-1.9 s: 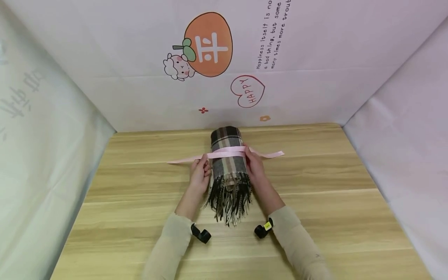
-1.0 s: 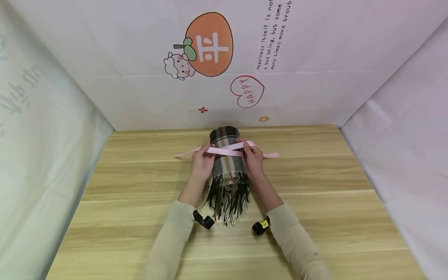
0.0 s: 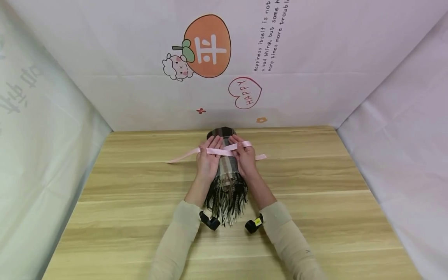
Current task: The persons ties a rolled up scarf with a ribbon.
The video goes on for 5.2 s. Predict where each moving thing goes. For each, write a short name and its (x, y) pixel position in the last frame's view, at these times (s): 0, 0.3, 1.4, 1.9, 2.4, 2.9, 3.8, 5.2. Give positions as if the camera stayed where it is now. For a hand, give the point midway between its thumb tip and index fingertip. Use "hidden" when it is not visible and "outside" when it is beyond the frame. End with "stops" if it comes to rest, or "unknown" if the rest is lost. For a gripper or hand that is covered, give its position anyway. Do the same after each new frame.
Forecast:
left hand: (211, 140) (207, 144) (199, 152) (204, 149) (200, 149) (205, 147) (204, 148) (230, 153)
right hand: (241, 139) (248, 141) (254, 151) (253, 148) (253, 147) (251, 146) (255, 144) (233, 148)

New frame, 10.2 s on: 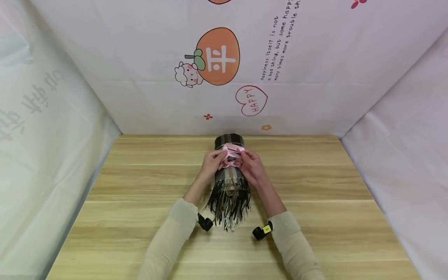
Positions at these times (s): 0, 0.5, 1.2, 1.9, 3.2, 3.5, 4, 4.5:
right hand: (246, 152) (247, 153) (239, 159) (236, 156) (237, 150) (244, 150) (247, 149) (251, 149)

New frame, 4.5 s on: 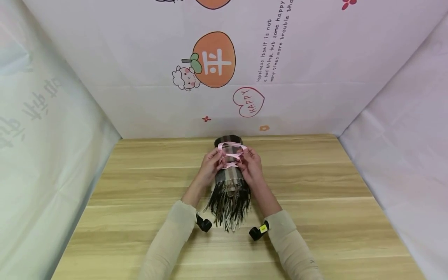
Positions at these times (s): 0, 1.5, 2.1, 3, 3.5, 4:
left hand: (227, 153) (224, 158) (219, 159) (205, 159) (200, 158) (199, 160)
right hand: (249, 149) (254, 152) (257, 149) (272, 153) (279, 156) (282, 159)

